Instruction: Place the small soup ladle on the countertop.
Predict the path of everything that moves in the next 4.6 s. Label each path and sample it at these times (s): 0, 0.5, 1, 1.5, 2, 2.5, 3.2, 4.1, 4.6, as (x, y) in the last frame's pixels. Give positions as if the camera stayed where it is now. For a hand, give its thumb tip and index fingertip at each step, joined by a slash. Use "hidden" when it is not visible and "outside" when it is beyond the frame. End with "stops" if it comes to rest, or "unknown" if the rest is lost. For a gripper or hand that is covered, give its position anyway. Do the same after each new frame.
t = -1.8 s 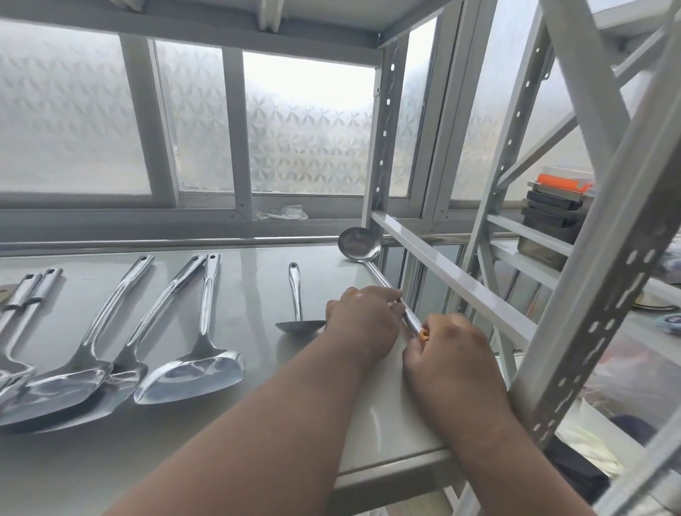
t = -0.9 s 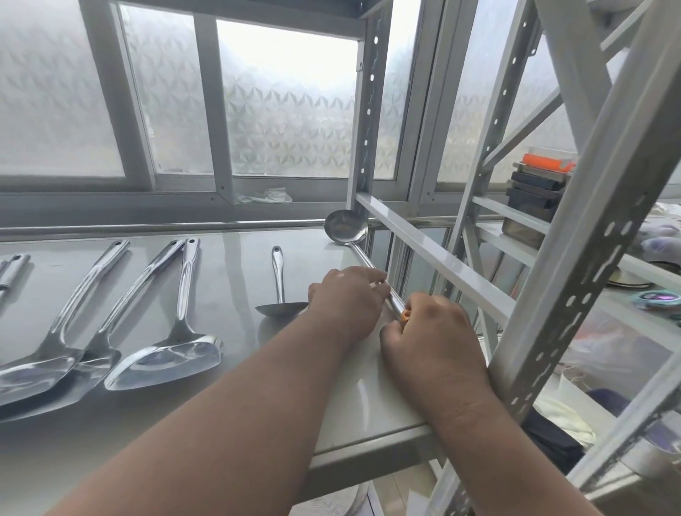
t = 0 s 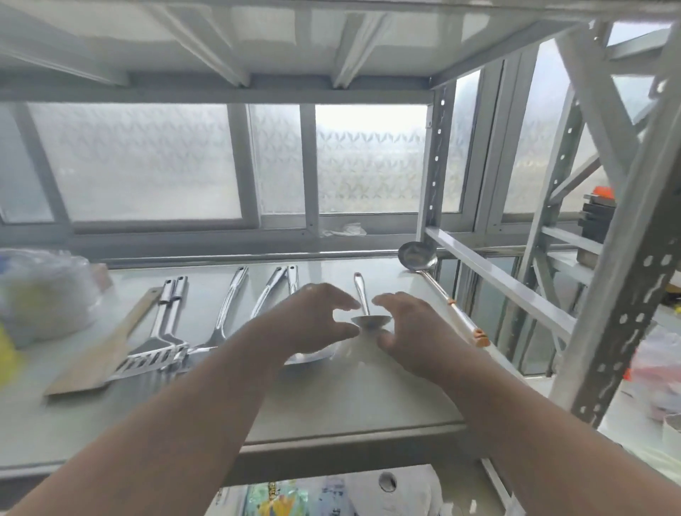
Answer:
small steel soup ladle: (364, 300) (369, 252) (387, 234) (417, 302) (420, 299) (413, 291) (394, 272) stops
left hand: (360, 330)/(359, 308) (359, 271)/(351, 280) (377, 185)/(375, 195) (424, 313)/(415, 324) (424, 301)/(412, 303) (407, 296)/(408, 292) (390, 282)/(387, 281) (400, 280)/(400, 273) (396, 280)/(394, 275)
right hand: (375, 329)/(373, 309) (386, 282)/(391, 241) (427, 306)/(416, 307) (427, 333)/(422, 342) (419, 352)/(431, 365) (415, 342)/(423, 341) (402, 329)/(399, 305) (396, 320)/(397, 310) (394, 318)/(394, 313)

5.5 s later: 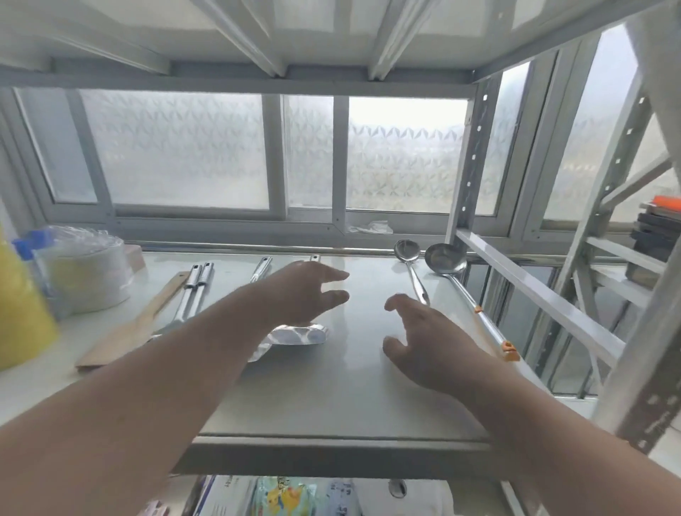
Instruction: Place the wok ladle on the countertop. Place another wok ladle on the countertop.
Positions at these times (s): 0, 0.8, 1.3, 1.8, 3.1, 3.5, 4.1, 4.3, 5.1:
steel wok spatula: (301, 328) (314, 233) (305, 246) (356, 264) (383, 292) (382, 293) (384, 288) (384, 289) (375, 287)
left hand: (347, 294)/(345, 275) (259, 223)/(256, 245) (232, 208)/(235, 210) (367, 259)/(355, 231) (368, 280)/(382, 280) (368, 279)/(379, 284) (372, 278)/(380, 282) (374, 264)/(370, 262) (213, 351)/(225, 352)
right hand: (389, 335)/(387, 305) (362, 288)/(373, 246) (381, 291)/(383, 302) (381, 316)/(371, 338) (380, 330)/(387, 336) (382, 334)/(386, 338) (390, 332)/(388, 338) (389, 335)/(381, 316) (256, 348)/(221, 359)

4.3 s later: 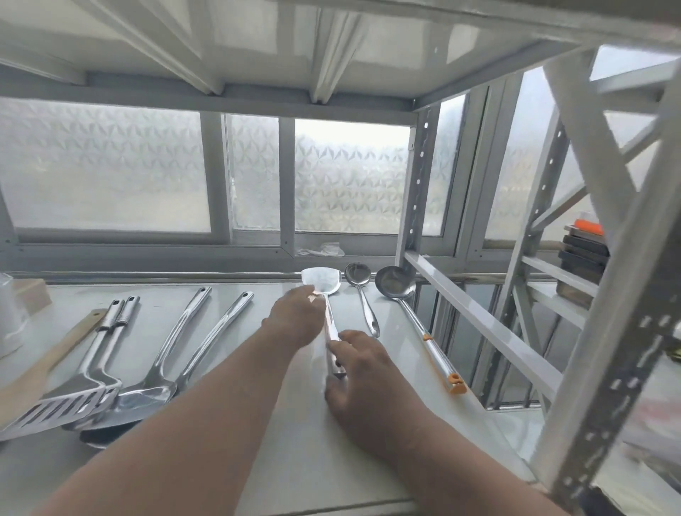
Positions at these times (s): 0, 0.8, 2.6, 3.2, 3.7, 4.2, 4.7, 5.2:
steel wok spatula: (166, 349) (166, 349) (253, 300) (255, 343) (267, 327) (261, 324) stops
left hand: (319, 294)/(317, 290) (109, 427)/(133, 419) (201, 353)/(196, 358) (264, 331)/(258, 344) (277, 314)/(284, 318) (265, 307)/(280, 300) (270, 301)/(279, 304) (270, 301)/(279, 310)
right hand: (333, 377)/(325, 354) (175, 409)/(129, 427) (271, 360)/(269, 366) (241, 415)/(249, 410) (274, 379)/(274, 397) (263, 366)/(263, 382) (263, 364)/(268, 380) (267, 368)/(272, 386)

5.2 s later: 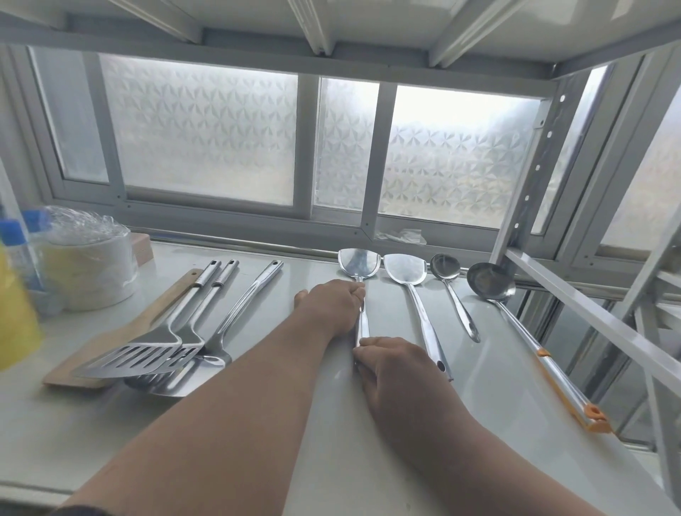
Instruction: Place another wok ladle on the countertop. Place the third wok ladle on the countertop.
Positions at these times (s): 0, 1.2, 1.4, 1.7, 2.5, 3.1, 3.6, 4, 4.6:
steel wok spatula: (361, 310) (340, 308) stops
steel wok spatula: (228, 322) (196, 291) (203, 265) (259, 224) (284, 320) (300, 302) stops
left hand: (359, 285)/(364, 296) (159, 281)/(168, 318) (130, 206)/(123, 259) (137, 152)/(142, 168) (291, 321)/(297, 311) (297, 290)/(303, 292) (305, 286)/(311, 278) stops
right hand: (366, 358)/(370, 379) (248, 369)/(262, 285) (308, 330)/(320, 255) (376, 301)/(379, 277) (268, 372)/(274, 377) (297, 362)/(299, 375) (297, 351)/(301, 367) (304, 350)/(302, 365) (304, 354)/(305, 367)

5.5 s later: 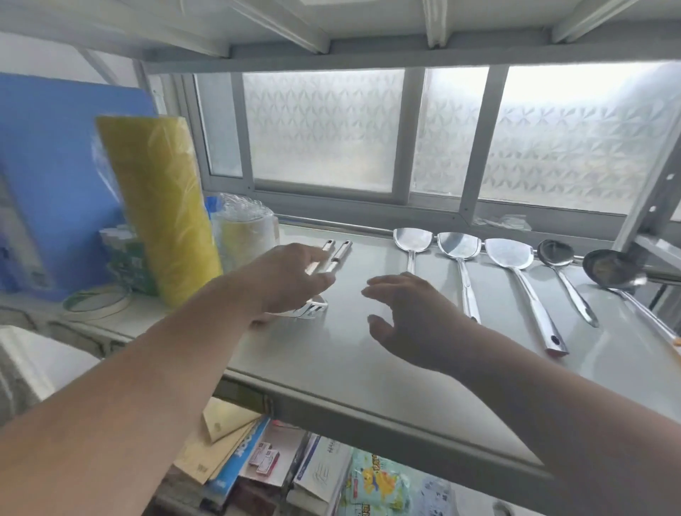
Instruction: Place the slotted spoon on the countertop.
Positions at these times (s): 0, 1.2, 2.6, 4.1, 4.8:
slotted steel turner: (312, 268) (405, 186) (362, 273) (364, 262) (365, 262)
left hand: (335, 274)/(329, 254) (345, 158)/(360, 160) (359, 268)/(362, 270) (345, 273)/(345, 270) (347, 273)/(346, 270)
right hand: (372, 318)/(367, 299) (480, 231)/(491, 186) (359, 313)/(355, 320) (361, 296)/(350, 301) (362, 294)/(352, 299)

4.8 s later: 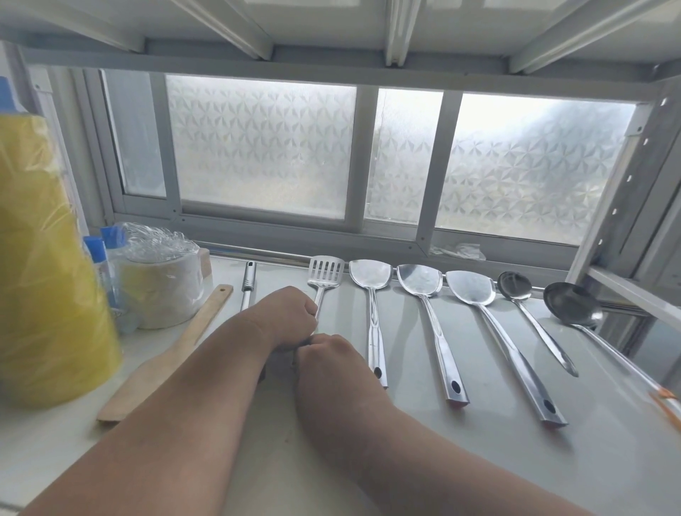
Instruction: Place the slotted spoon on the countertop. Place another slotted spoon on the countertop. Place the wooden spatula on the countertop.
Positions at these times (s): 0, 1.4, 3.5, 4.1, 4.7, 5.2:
slotted steel turner: (245, 300) (247, 235) (259, 304) (268, 300) stops
left hand: (295, 324)/(294, 324) (160, 223)/(184, 224) (257, 312)/(263, 315) (260, 307)/(267, 313) (261, 305)/(265, 311) (211, 301)/(212, 302)
right hand: (316, 359)/(304, 365) (381, 333)/(386, 267) (203, 380)/(221, 360) (213, 379)/(237, 365) (215, 379)/(241, 361) (204, 381)/(231, 357)

